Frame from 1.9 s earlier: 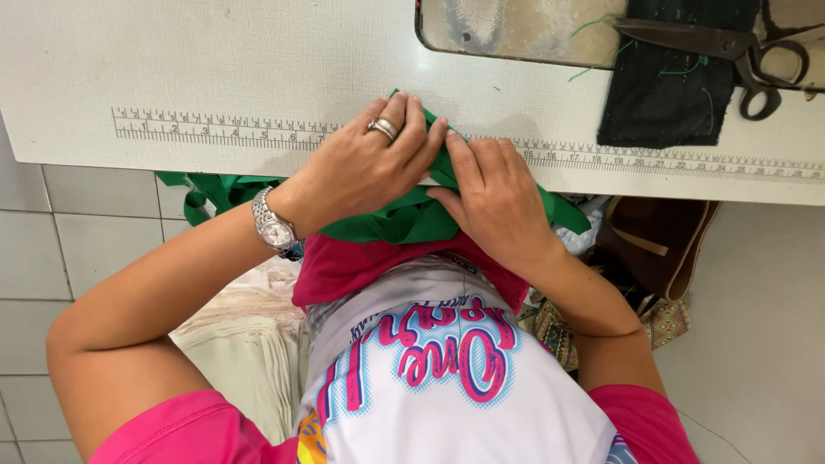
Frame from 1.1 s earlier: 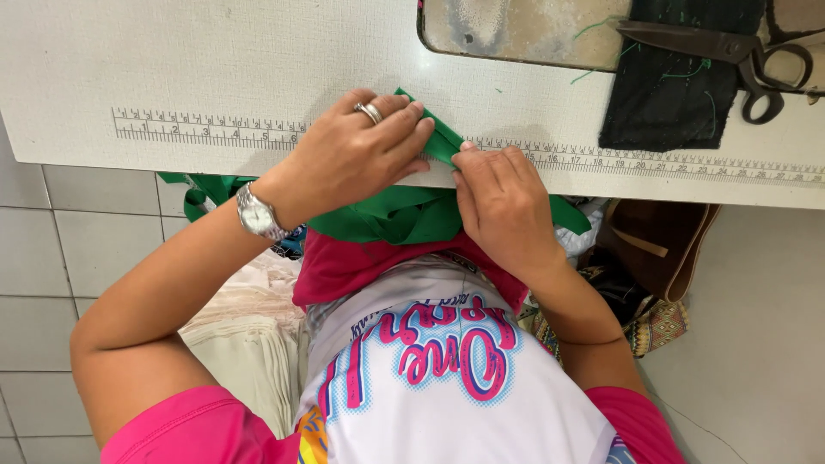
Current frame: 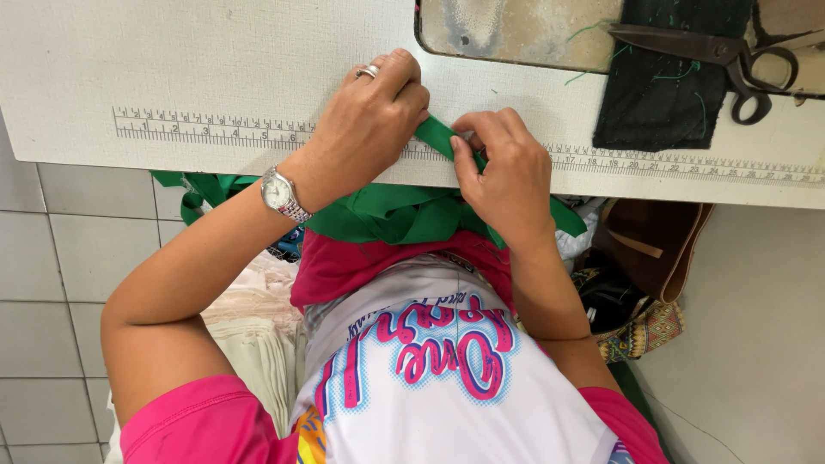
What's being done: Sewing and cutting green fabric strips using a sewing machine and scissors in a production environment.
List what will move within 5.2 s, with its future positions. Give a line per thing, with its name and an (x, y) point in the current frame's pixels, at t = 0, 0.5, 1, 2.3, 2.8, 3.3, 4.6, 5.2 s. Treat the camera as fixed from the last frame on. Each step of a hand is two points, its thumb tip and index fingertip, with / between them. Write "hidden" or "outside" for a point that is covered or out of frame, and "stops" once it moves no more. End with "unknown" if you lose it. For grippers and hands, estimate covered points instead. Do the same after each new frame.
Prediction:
long green fabric strip: (415, 206) (422, 209) (430, 224) (483, 167) (488, 159) (500, 155) (487, 222) (426, 212)
left hand: (405, 91)/(400, 104) (401, 92)/(417, 94) (429, 128)/(418, 113) (493, 28)/outside outside outside (445, 246)/(486, 223) (385, 228)/(397, 229)
right hand: (460, 141)/(455, 134) (448, 160)/(450, 150) (419, 178)/(427, 160) (542, 15)/outside (546, 9)/outside outside (559, 19)/(542, 0) (462, 169)/(438, 167)

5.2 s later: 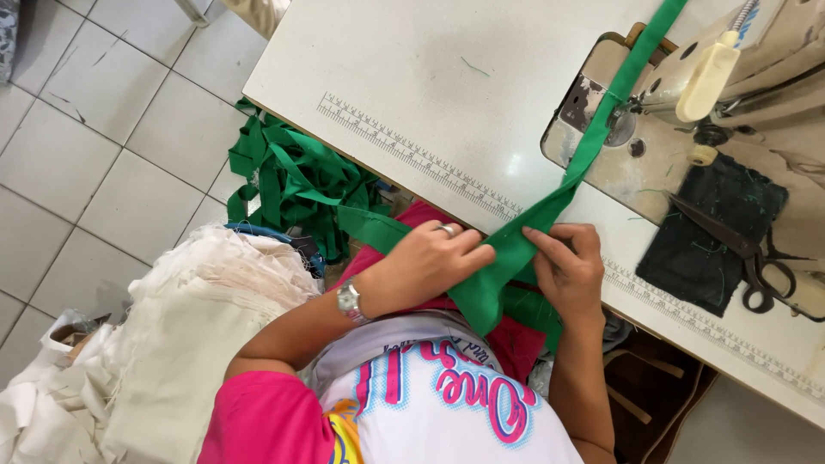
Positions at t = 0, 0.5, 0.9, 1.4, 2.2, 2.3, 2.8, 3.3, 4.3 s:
long green fabric strip: (505, 255) (499, 257) (528, 239) (536, 243) (554, 252) (535, 270) (525, 276) (519, 278) (518, 263)
left hand: (472, 252)/(483, 255) (471, 231)/(477, 209) (513, 302)/(523, 257) (522, 272)/(516, 267) (548, 299)/(554, 277) (542, 260)/(557, 235) (307, 187)/(318, 256) (415, 174)/(465, 227) (567, 186)/(591, 180)
right hand: (541, 238)/(527, 228) (540, 236)/(535, 224) (542, 236)/(534, 226) (554, 236)/(561, 225) (556, 249)/(548, 242) (553, 248)/(545, 244) (553, 249)/(546, 244) (548, 246)/(541, 243) (544, 236)/(543, 233)

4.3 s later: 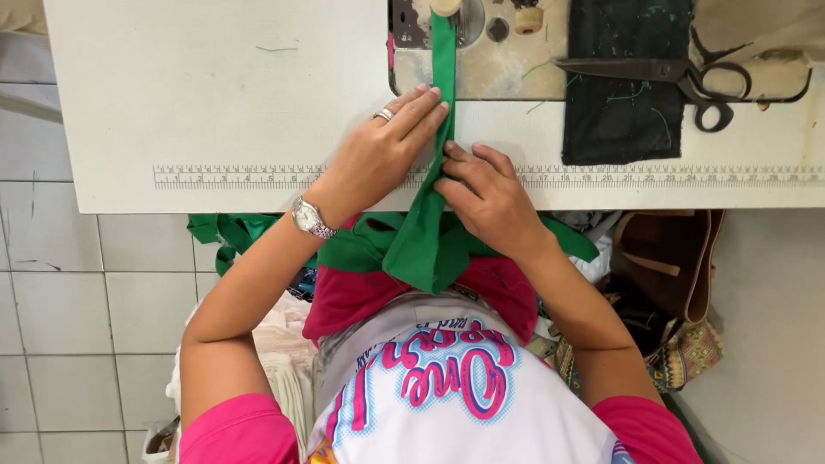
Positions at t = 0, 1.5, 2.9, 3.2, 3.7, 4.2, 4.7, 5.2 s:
long green fabric strip: (423, 232) (436, 233) (434, 201) (452, 202) (447, 201) (447, 196) (460, 179) (460, 170)
left hand: (426, 127)/(446, 108) (463, 133)/(456, 130) (425, 127)/(448, 119) (433, 152)/(435, 156) (422, 155)/(456, 103) (444, 148)/(459, 111) (438, 140)/(464, 76) (449, 120)/(469, 44)
right hand: (435, 190)/(436, 185) (451, 178)/(448, 193) (450, 129)/(446, 125) (456, 140)/(443, 130) (454, 134)/(444, 136) (453, 134)/(444, 134) (457, 92)/(455, 103) (457, 77)/(451, 66)

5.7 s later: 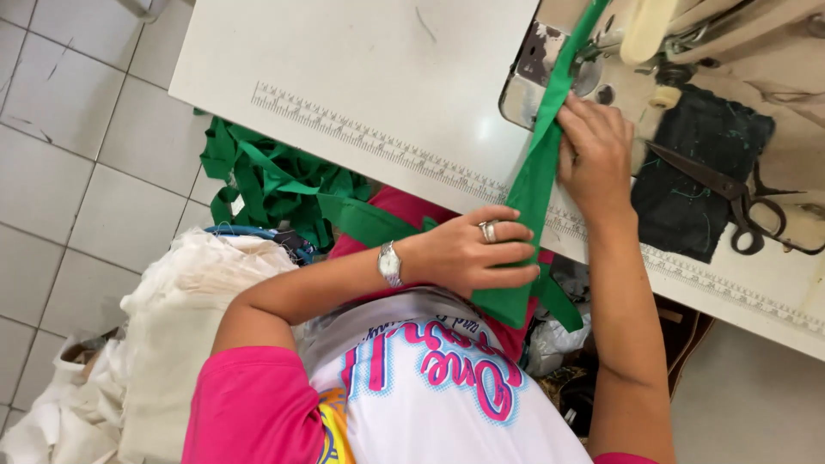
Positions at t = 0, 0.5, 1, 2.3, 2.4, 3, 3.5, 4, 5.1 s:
long green fabric strip: (528, 206) (474, 220) (478, 230) (493, 210) (495, 211) (491, 212) (493, 209) (493, 210) (467, 241)
black metal scissors: (722, 184) (722, 184) (722, 184) (714, 188) (713, 196) (617, 246) (628, 244) (603, 248) (635, 243)
left hand: (506, 289)/(535, 274) (449, 302)/(474, 261) (471, 297)/(493, 281) (495, 218)/(491, 218) (492, 219)/(490, 220) (491, 223)/(495, 220) (493, 224)/(498, 223) (496, 224)/(500, 225) (523, 148)/(518, 171)
right hand: (563, 127)/(554, 107) (531, 190)/(538, 180) (507, 210)/(507, 209) (673, 190)/(693, 155) (678, 182)/(680, 166) (540, 234)/(564, 237) (533, 226)/(560, 233) (518, 230)/(542, 239) (559, 204)/(593, 213)

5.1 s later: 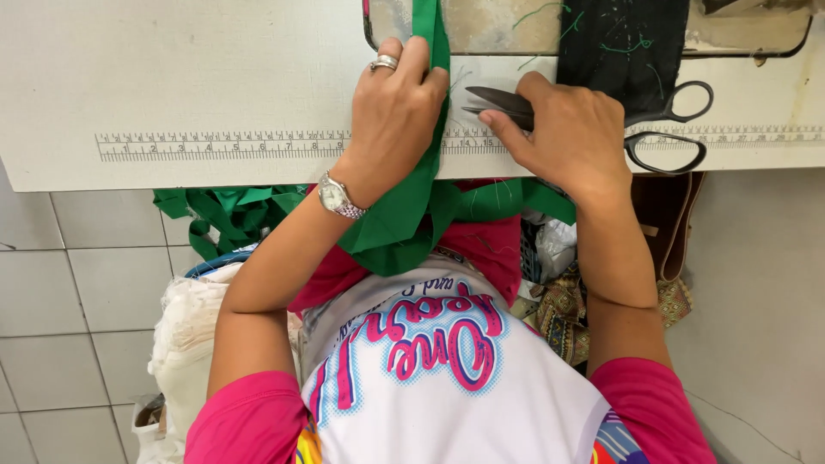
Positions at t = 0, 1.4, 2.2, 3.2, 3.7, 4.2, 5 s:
long green fabric strip: (410, 193) (416, 187) (410, 157) (431, 164) (430, 161) (432, 139) (429, 134)
black metal scissors: (590, 120) (638, 43) (643, 26) stops
left hand: (416, 69)/(422, 99) (86, 222)/(75, 181) (424, 154)/(409, 143) (432, 162)/(433, 130) (415, 53)/(434, 45) (434, 41)/(448, 14) (452, 83)/(413, 75)
right hand: (487, 113)/(532, 106) (576, 18)/outside (430, 118)/(423, 102) (432, 128)/(433, 128) (445, 123)/(447, 135) (446, 70)/(452, 81) (448, 8)/outside

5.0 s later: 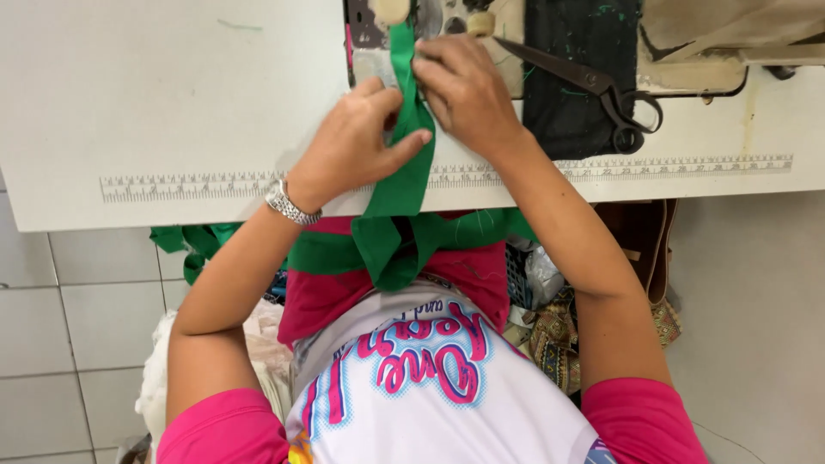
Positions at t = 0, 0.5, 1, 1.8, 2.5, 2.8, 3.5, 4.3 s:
long green fabric strip: (404, 183) (383, 203) (383, 203) (394, 213) (410, 202) (403, 194) (395, 194) (416, 196)
left hand: (425, 136)/(389, 131) (345, 153)/(335, 164) (311, 193)/(301, 164) (407, 220)/(393, 195) (412, 221)/(409, 195) (405, 205)/(409, 177) (398, 112)/(411, 105) (436, 132)/(395, 128)
right hand: (418, 74)/(417, 63) (442, 210)/(437, 187) (475, 197)/(463, 184) (400, 188)/(395, 185) (416, 192)/(416, 192) (409, 201)/(408, 203) (414, 137)/(412, 139) (411, 81)/(412, 79)

